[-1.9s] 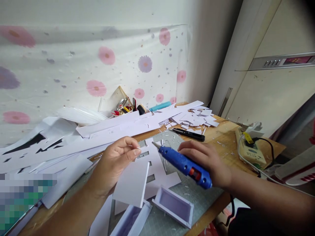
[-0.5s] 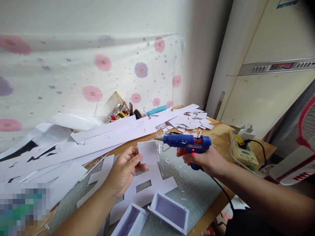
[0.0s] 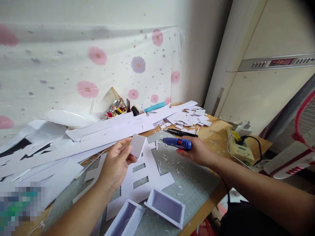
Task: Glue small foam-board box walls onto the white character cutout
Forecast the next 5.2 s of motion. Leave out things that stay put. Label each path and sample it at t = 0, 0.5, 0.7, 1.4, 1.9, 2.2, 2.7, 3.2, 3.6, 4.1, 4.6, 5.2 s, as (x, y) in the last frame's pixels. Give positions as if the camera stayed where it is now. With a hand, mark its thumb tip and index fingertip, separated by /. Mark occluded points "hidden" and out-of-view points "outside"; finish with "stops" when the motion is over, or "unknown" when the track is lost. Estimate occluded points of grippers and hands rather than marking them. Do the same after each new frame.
blue hot glue gun: (178, 143) (180, 148) (180, 148) (180, 148) (180, 148) (180, 148) (180, 148) (180, 148) (180, 148) (180, 147) (188, 131) (188, 138)
small white foam-board panel: (138, 146) (141, 150) (139, 153) (138, 150) (140, 159) (140, 161) (141, 167) (144, 163) (140, 153) (138, 146) (142, 146) (146, 151)
black utility knife: (182, 132) (182, 132) (176, 132) (184, 132) (164, 159) (163, 158) (165, 156) (179, 132) (185, 135) (179, 137) stops
left hand: (136, 146)/(133, 141) (139, 146)/(138, 143) (138, 146)/(136, 146) (147, 160)/(139, 140) (149, 174)/(141, 149) (148, 176)/(144, 151) (146, 185)/(144, 154) (152, 179)/(142, 153) (151, 162)/(140, 144) (140, 145)/(138, 139) (140, 148)/(136, 150) (143, 152)/(137, 157)
right hand: (177, 151)/(180, 150) (184, 127)/(180, 131) (177, 136)/(177, 132) (190, 140)/(183, 135) (168, 171)/(165, 159) (166, 171)/(167, 159) (166, 169)/(168, 156) (174, 136)/(180, 138) (187, 138)/(188, 137) (193, 155)/(184, 152) (182, 146)/(180, 142) (180, 154)/(185, 154)

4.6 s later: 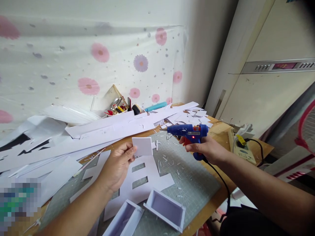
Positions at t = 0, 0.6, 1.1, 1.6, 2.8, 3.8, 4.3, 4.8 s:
blue hot glue gun: (190, 132) (192, 138) (191, 140) (191, 142) (191, 146) (193, 149) (203, 144) (207, 139)
small white foam-board panel: (143, 146) (147, 151) (147, 151) (145, 149) (143, 149) (140, 147) (141, 145) (158, 171)
left hand: (140, 147)/(136, 150) (143, 152)/(137, 157) (144, 153)/(138, 157) (142, 152)/(138, 153) (141, 152)/(136, 152) (140, 149)/(135, 151) (141, 150)/(134, 152) (149, 168)/(150, 170)
right hand: (183, 147)/(180, 143) (181, 155)/(186, 155) (182, 156)/(185, 154) (183, 160)/(183, 154) (185, 164)/(182, 160) (187, 167)/(191, 164) (190, 156)/(192, 153) (194, 148)/(195, 147)

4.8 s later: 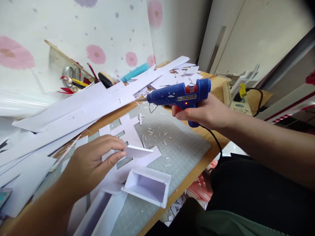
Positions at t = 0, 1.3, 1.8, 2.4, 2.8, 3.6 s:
blue hot glue gun: (182, 95) (181, 107) (183, 108) (171, 125) (169, 128) (171, 128)
small white foam-board panel: (136, 151) (103, 132) (107, 140) (119, 139) (116, 139) (117, 138)
left hand: (123, 151)/(125, 153) (100, 134)/(101, 132) (94, 136)/(103, 130) (110, 139)/(113, 141) (109, 140)/(114, 141) (109, 139)/(111, 139)
right hand: (177, 116)/(178, 115) (178, 130)/(175, 127) (179, 132)/(176, 128) (173, 148)/(179, 137) (170, 145)/(176, 139) (174, 144)/(180, 137)

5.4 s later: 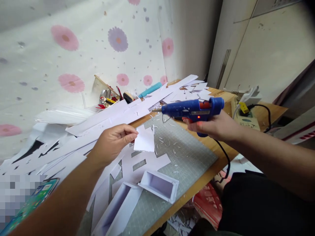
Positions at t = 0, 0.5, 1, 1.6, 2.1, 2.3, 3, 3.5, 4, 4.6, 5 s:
blue hot glue gun: (194, 109) (190, 111) (188, 114) stops
small white foam-board panel: (145, 139) (158, 149) (158, 160) (159, 159) (159, 160) stops
left hand: (137, 134)/(136, 135) (151, 144)/(150, 142) (159, 152)/(158, 155) (161, 153)/(160, 161) (161, 156)/(160, 161) (160, 156)/(160, 161) (162, 156)/(159, 164) (160, 157)/(157, 163) (161, 158)/(158, 163) (160, 157)/(157, 162) (160, 157)/(154, 164)
right hand: (188, 127)/(190, 121) (186, 126)/(190, 124) (185, 129)/(189, 128) stops

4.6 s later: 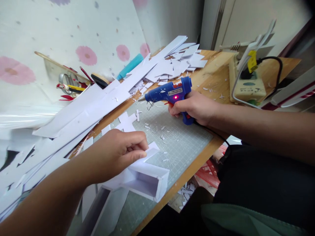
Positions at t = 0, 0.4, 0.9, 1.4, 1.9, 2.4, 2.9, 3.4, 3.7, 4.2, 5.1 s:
left hand: (143, 151)/(140, 157) (142, 151)/(136, 160) (142, 151)/(134, 161) (142, 151)/(134, 161) (142, 152)/(135, 160) (141, 151)/(135, 160) (142, 151)/(133, 159) (142, 150)/(132, 160) (142, 151)/(132, 160) (142, 150)/(133, 159) (126, 169)/(130, 160)

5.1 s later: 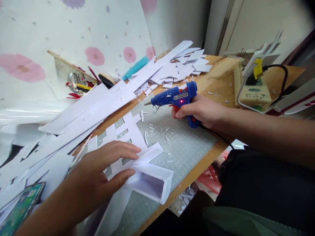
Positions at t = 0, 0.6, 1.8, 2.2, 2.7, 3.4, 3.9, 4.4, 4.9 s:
blue hot glue gun: (177, 96) (196, 103) (167, 154) (166, 154) (164, 156) (163, 157) (175, 126) (176, 118) (176, 118)
right hand: (177, 116)/(180, 113) (186, 129)/(185, 125) (179, 170)/(182, 168) (182, 169)/(185, 165) (180, 169)/(182, 165) (181, 170)/(184, 166) (182, 150)/(186, 149) (182, 144)/(186, 139) (183, 143)/(187, 139)

